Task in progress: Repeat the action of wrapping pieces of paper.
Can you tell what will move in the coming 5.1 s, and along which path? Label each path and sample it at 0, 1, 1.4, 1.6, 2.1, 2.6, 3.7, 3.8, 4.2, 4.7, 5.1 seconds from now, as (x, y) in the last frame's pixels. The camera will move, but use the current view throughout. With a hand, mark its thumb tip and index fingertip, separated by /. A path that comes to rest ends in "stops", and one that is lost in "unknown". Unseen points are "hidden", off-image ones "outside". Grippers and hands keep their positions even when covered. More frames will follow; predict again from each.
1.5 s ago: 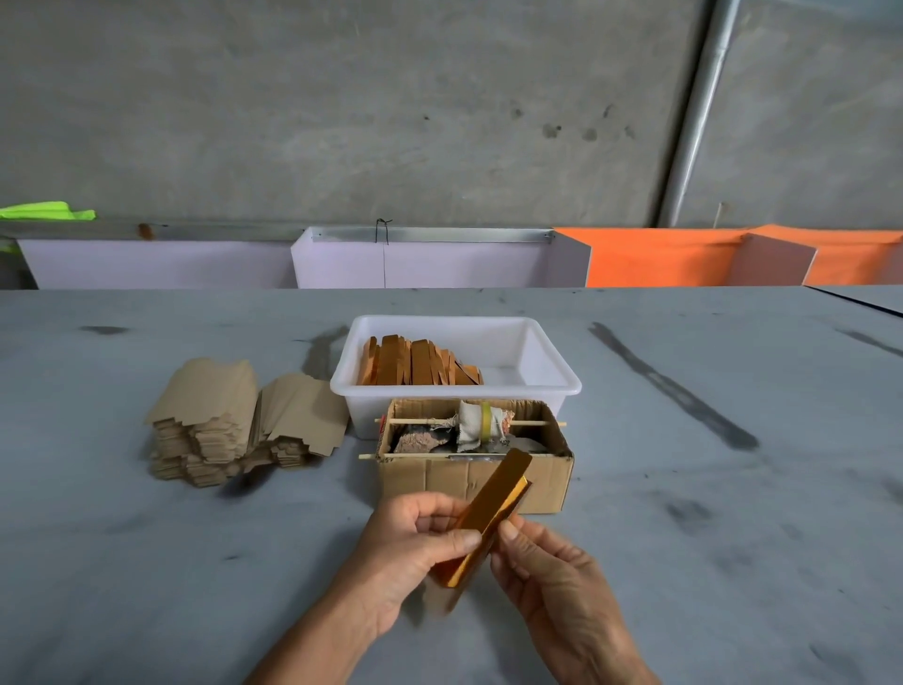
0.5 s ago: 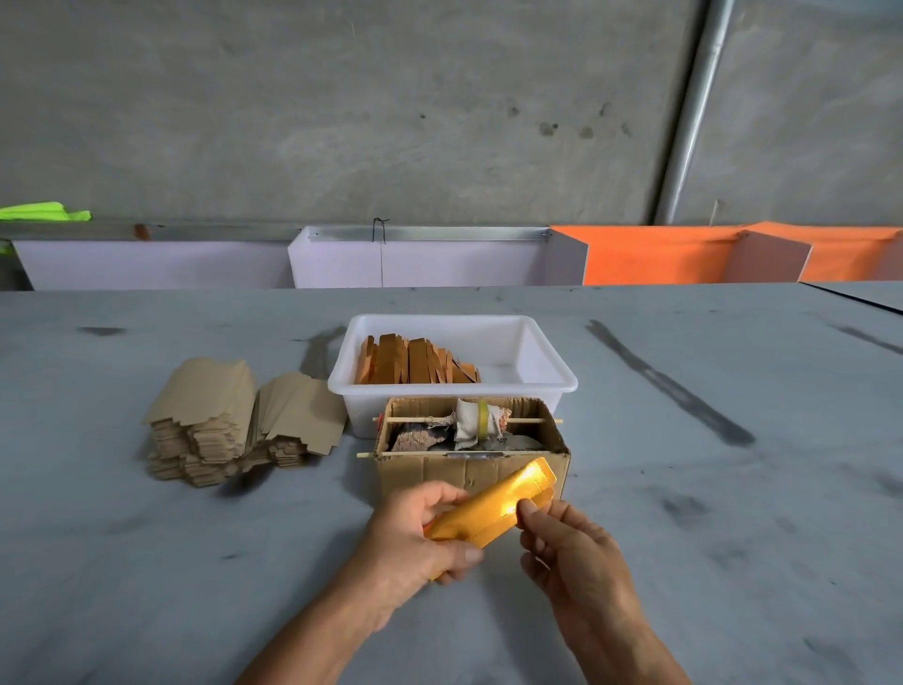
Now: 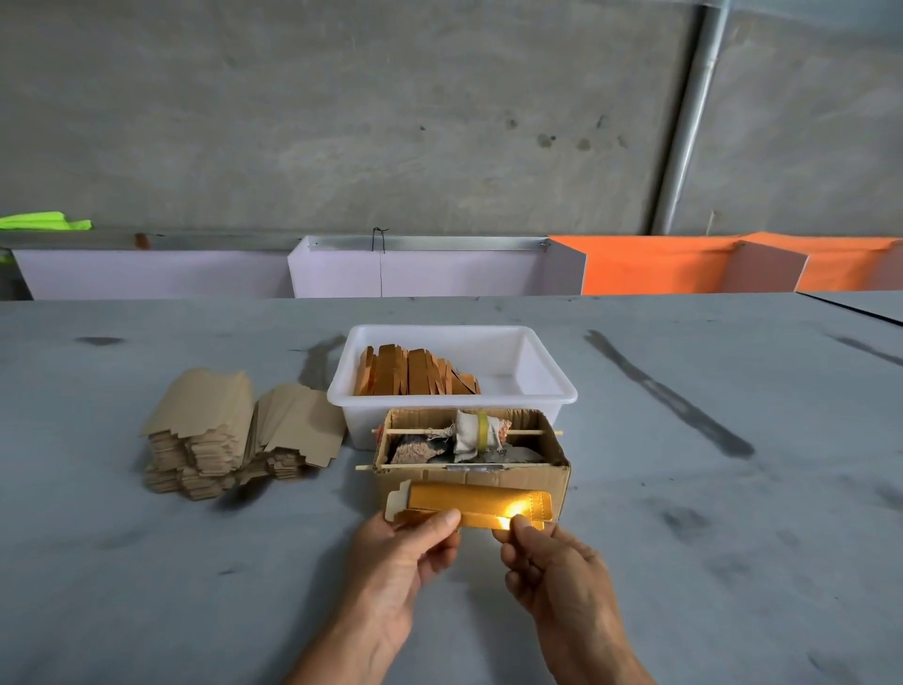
gold foil paper piece: (471, 506) (435, 479) (438, 486) (435, 485) (436, 487) (435, 488) (442, 489) stops
left hand: (460, 525)/(451, 514) (437, 497)/(435, 496) (436, 496)/(433, 497) (433, 495)/(428, 497) (435, 496)/(432, 501) (437, 499)/(436, 501) (441, 497)/(439, 496) stops
right hand: (507, 523)/(506, 527) (487, 435)/(495, 444) (474, 449)/(499, 444) (473, 450)/(499, 447) (485, 452)/(499, 445) (474, 447)/(496, 431) (482, 451)/(496, 431) (478, 453)/(493, 429) (490, 453)/(498, 430) (486, 462)/(502, 439) (493, 483)/(512, 460)

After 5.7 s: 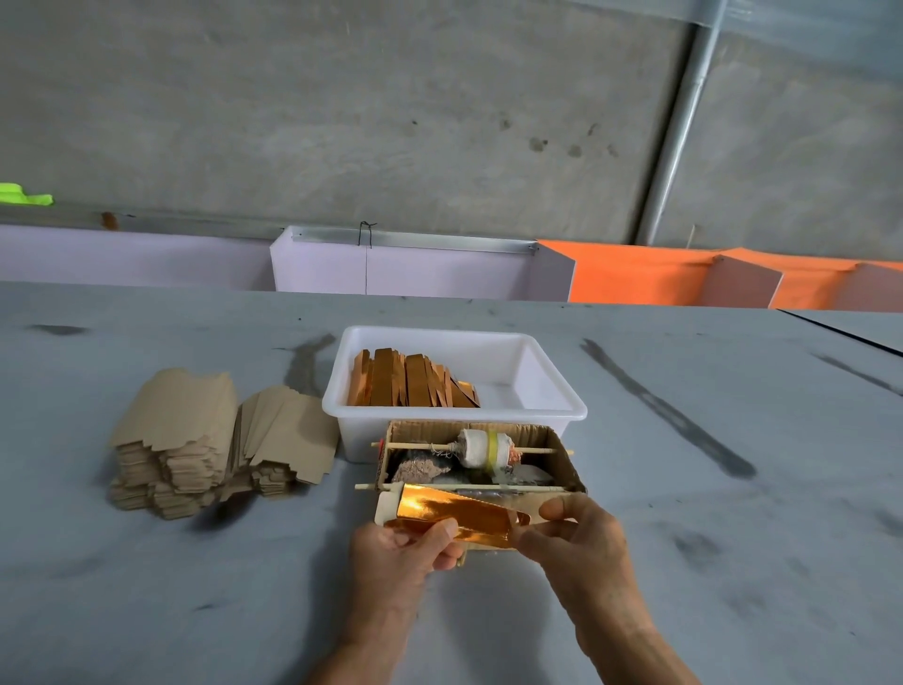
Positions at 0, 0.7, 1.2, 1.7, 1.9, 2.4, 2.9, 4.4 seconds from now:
gold foil paper piece: (454, 514) (445, 549) (446, 554) (452, 554) (453, 551) (453, 548) (452, 549) (472, 545)
left hand: (455, 522)/(450, 531) (452, 554)/(448, 558) (452, 556)/(451, 558) (458, 558)/(454, 562) (461, 555)/(456, 561) (460, 553)/(457, 557) (456, 553)/(453, 554) (480, 521)/(464, 539)
right hand: (506, 531)/(530, 513) (474, 581)/(485, 563) (471, 583)/(470, 556) (470, 587)/(470, 563) (470, 585)/(471, 560) (462, 581)/(464, 552) (457, 586)/(461, 561) (483, 576)/(548, 557)

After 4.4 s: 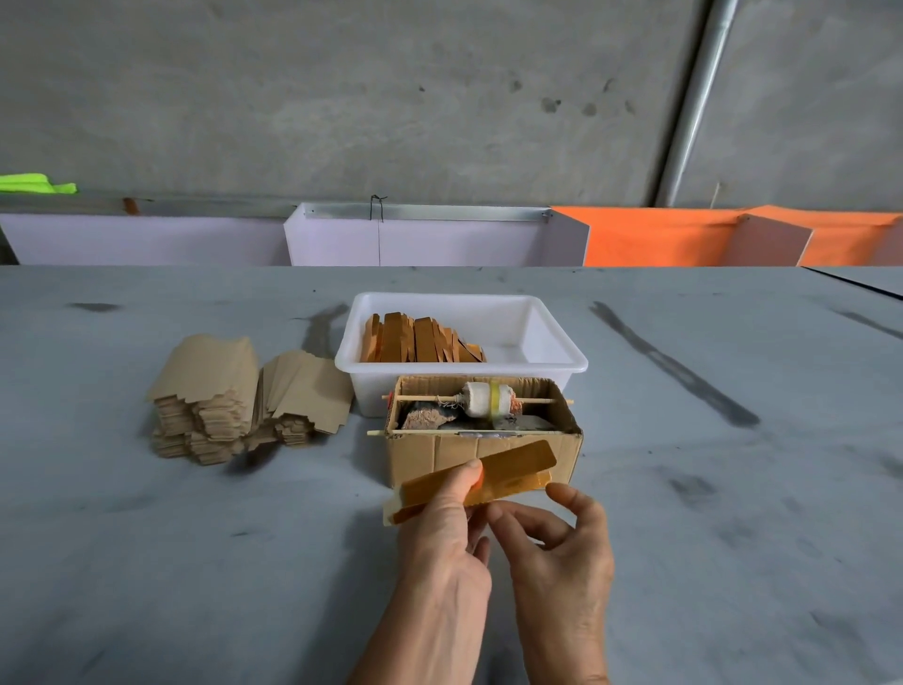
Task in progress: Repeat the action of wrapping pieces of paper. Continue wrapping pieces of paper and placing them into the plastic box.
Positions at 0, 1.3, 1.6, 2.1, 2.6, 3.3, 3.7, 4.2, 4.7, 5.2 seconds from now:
gold foil paper piece: (474, 482) (502, 492) (516, 486) (508, 469) (497, 453) (438, 341) (422, 313) (420, 335) (402, 329) (402, 329)
left hand: (480, 459)/(468, 479) (511, 481)/(495, 486) (502, 497)/(484, 499) (486, 494)/(475, 481) (472, 444)/(472, 460) (426, 382)/(423, 357) (405, 339)/(407, 324) (387, 347)/(399, 325) (306, 390)/(327, 353) (274, 418)/(288, 374)
right hand: (481, 503)/(540, 485) (507, 505)/(508, 501) (519, 489)/(530, 486) (524, 460)/(533, 471) (485, 443)/(495, 467) (446, 373)/(452, 362) (440, 340)/(432, 342) (445, 347)/(435, 348) (340, 347)/(338, 353) (307, 417)/(305, 408)

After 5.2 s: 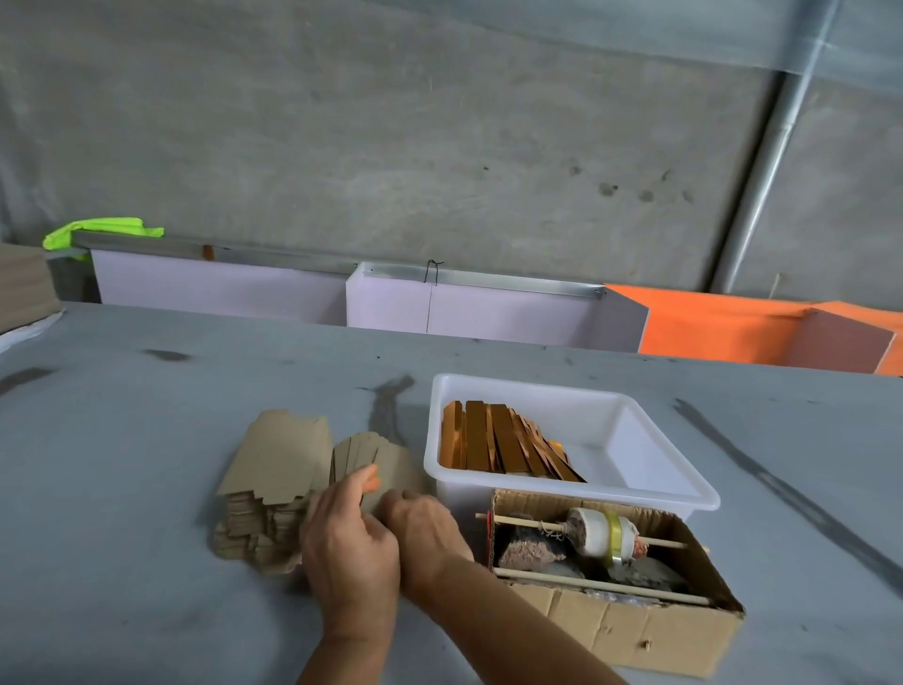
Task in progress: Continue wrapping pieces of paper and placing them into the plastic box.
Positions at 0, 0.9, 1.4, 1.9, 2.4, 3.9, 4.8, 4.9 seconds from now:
gold foil paper piece: (378, 466) (381, 466) (438, 481) (584, 605) outside outside outside outside
left hand: (356, 532)/(377, 478) (351, 521)/(363, 482) (385, 477)/(358, 447) (504, 562)/(503, 553) outside outside outside/(559, 667) outside/(561, 643)
right hand: (387, 528)/(383, 514) (387, 492)/(390, 493) (480, 454)/(478, 471) (634, 558)/(626, 562) outside outside outside outside

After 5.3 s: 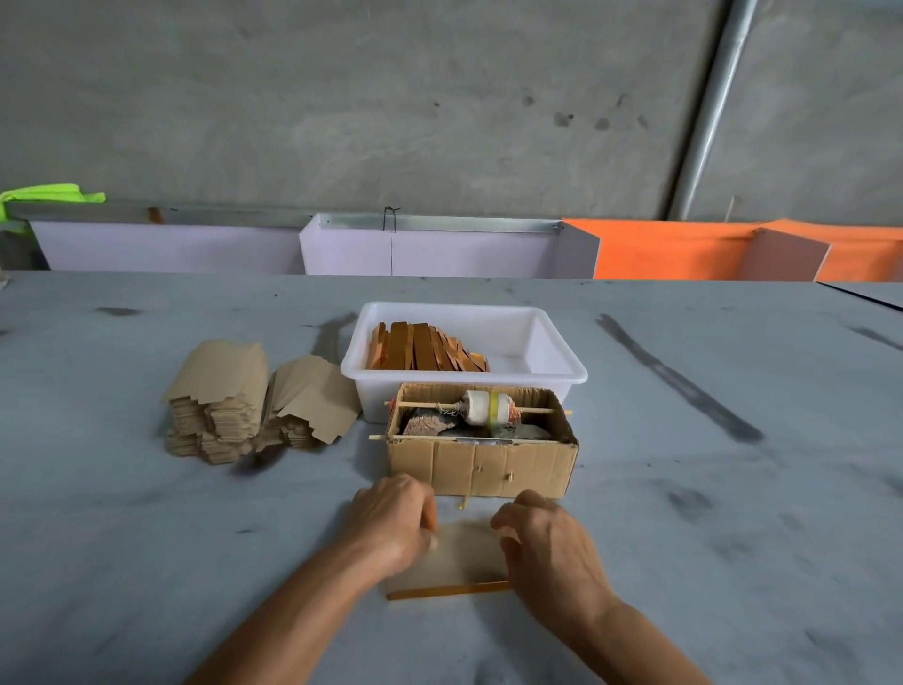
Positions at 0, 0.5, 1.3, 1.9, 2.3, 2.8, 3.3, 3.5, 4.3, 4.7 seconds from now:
gold foil paper piece: (459, 559) (458, 559) (457, 558) (460, 561) (462, 562) (465, 561) (449, 555) (461, 552) (503, 488) (498, 480)
left hand: (438, 526)/(438, 520) (439, 525)/(437, 515) (438, 508)/(451, 499) (421, 524)/(444, 519) (427, 561)/(431, 573) (435, 513)/(442, 512) (420, 502)/(423, 510) (429, 501)/(434, 508) (457, 477)/(445, 462) (457, 469)/(453, 477)
right hand: (509, 517)/(482, 503) (481, 526)/(473, 501) (486, 517)/(474, 524) (497, 538)/(483, 552) (522, 589)/(506, 582) (515, 531)/(491, 528) (568, 584)/(528, 497) (533, 578)/(509, 496) (547, 511)/(546, 531) (546, 498)/(543, 502)

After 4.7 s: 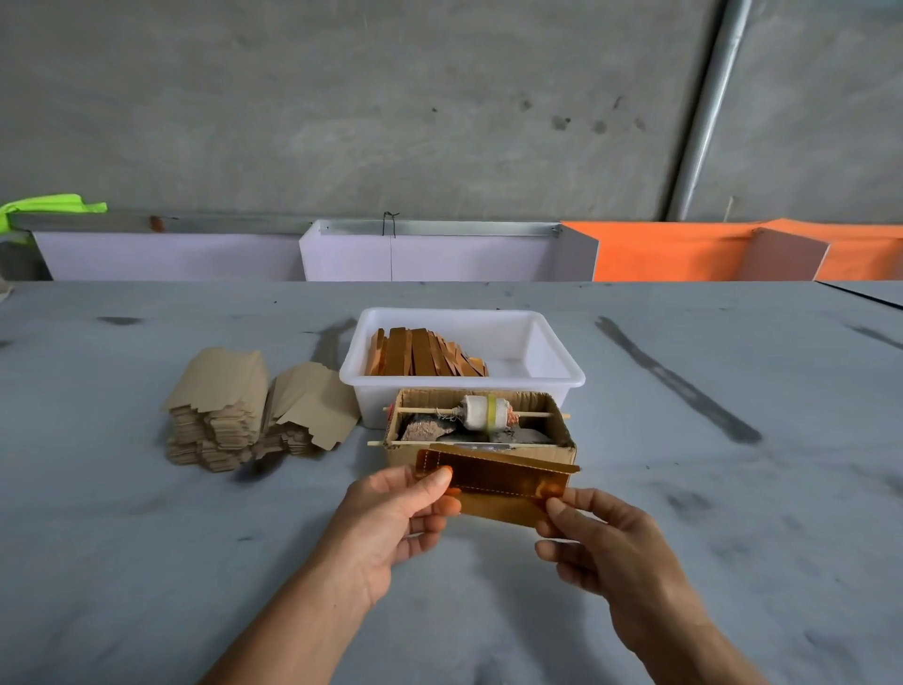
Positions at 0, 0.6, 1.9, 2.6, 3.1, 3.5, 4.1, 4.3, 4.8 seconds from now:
gold foil paper piece: (495, 484) (485, 478) (481, 494) (481, 486) (499, 507) (485, 509) (490, 515) (491, 518) (489, 493)
left hand: (454, 474)/(450, 483) (449, 482)/(445, 484) (475, 503)/(458, 496) (441, 494)/(446, 497) (466, 549)/(488, 518) (490, 533)/(487, 527) (481, 519)/(488, 504) (494, 550)/(480, 494) (459, 503)/(437, 461)
right hand: (543, 503)/(540, 506) (535, 505)/(531, 509) (484, 515)/(496, 504) (528, 497)/(521, 502) (513, 500)/(499, 509) (500, 518)/(477, 518) (493, 525)/(487, 534) (492, 528)/(498, 545) (515, 507)/(519, 509)

